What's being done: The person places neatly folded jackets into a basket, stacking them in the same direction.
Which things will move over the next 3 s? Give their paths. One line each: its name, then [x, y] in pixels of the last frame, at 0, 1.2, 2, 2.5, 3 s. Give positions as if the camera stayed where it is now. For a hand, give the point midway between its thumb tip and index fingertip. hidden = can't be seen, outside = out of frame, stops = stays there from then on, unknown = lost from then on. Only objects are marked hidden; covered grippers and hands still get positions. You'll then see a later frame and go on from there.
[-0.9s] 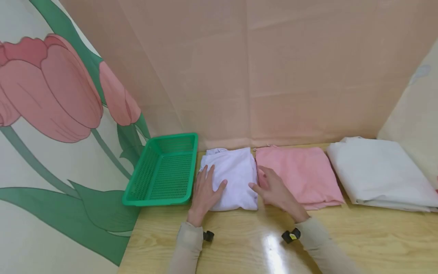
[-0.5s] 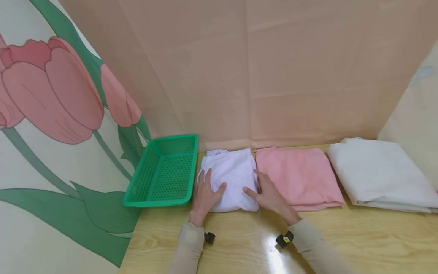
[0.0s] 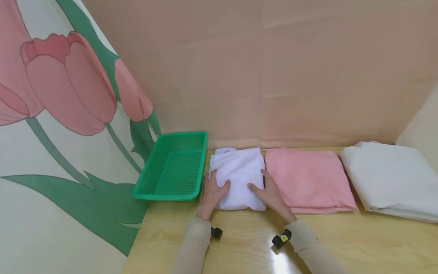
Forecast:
folded lavender jacket: [237, 179] [240, 182] [242, 180] [240, 174] [233, 168]
left hand: [229, 175] [233, 178] [232, 171] [230, 164] [220, 156]
right hand: [263, 177] [262, 173] [264, 168] [263, 160] [255, 152]

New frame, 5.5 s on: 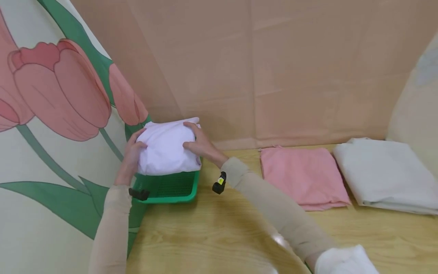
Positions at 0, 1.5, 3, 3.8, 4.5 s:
folded lavender jacket: [169, 148] [171, 168] [173, 173] stops
left hand: [153, 135] [160, 160] [170, 170] [173, 158] [186, 153]
right hand: [192, 133] [193, 159] [188, 170] [194, 158] [218, 156]

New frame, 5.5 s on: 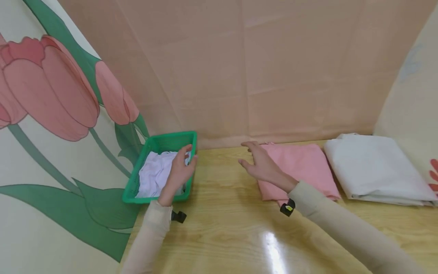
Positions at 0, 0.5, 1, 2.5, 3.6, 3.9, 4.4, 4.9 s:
left hand: [202, 150] [214, 152] [224, 152] [254, 162] [269, 167] [271, 168] [275, 171] [279, 174]
right hand: [248, 152] [270, 148] [284, 147] [315, 157] [325, 160] [321, 163] [320, 170] [318, 171]

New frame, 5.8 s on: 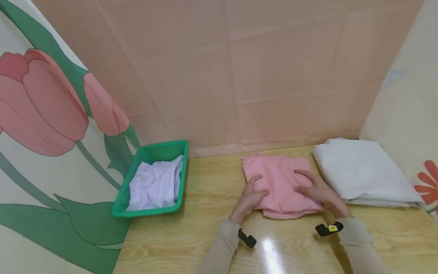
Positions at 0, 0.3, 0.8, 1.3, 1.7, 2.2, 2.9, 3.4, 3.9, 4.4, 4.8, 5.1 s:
folded pink jacket: [282, 186] [281, 186] [280, 184] [279, 182] [277, 180] [270, 176] [255, 172] [243, 169] [231, 165] [215, 162] [203, 160] [193, 161]
left hand: [274, 184] [274, 186] [270, 185] [265, 184] [262, 182] [256, 175] [240, 164] [229, 163] [216, 158] [200, 154] [187, 153] [177, 152]
right hand: [303, 179] [303, 178] [305, 176] [305, 175] [303, 172] [297, 168] [282, 160] [271, 157] [260, 153] [245, 151] [233, 150] [224, 149]

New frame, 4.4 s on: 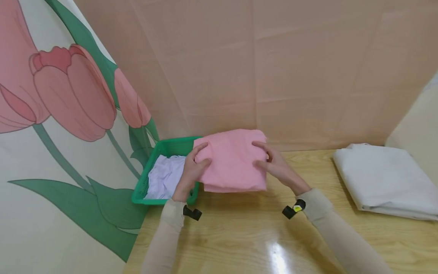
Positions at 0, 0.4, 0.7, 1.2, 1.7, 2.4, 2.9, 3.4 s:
folded pink jacket: [232, 161] [220, 158] [210, 157] [196, 158] [184, 158] [172, 162] [171, 167] [170, 169]
left hand: [217, 152] [205, 150] [196, 148] [182, 149] [170, 150] [158, 154] [156, 160] [156, 164]
right hand: [261, 152] [250, 150] [241, 149] [226, 151] [213, 152] [201, 157] [198, 161] [200, 163]

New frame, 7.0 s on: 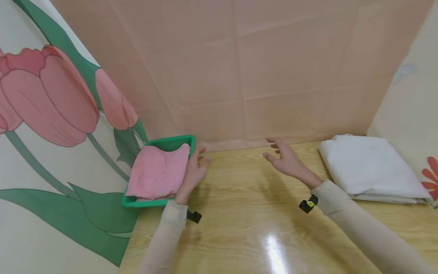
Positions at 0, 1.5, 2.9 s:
left hand: [216, 152] [253, 148] [302, 141]
right hand: [274, 146] [316, 141] [358, 137]

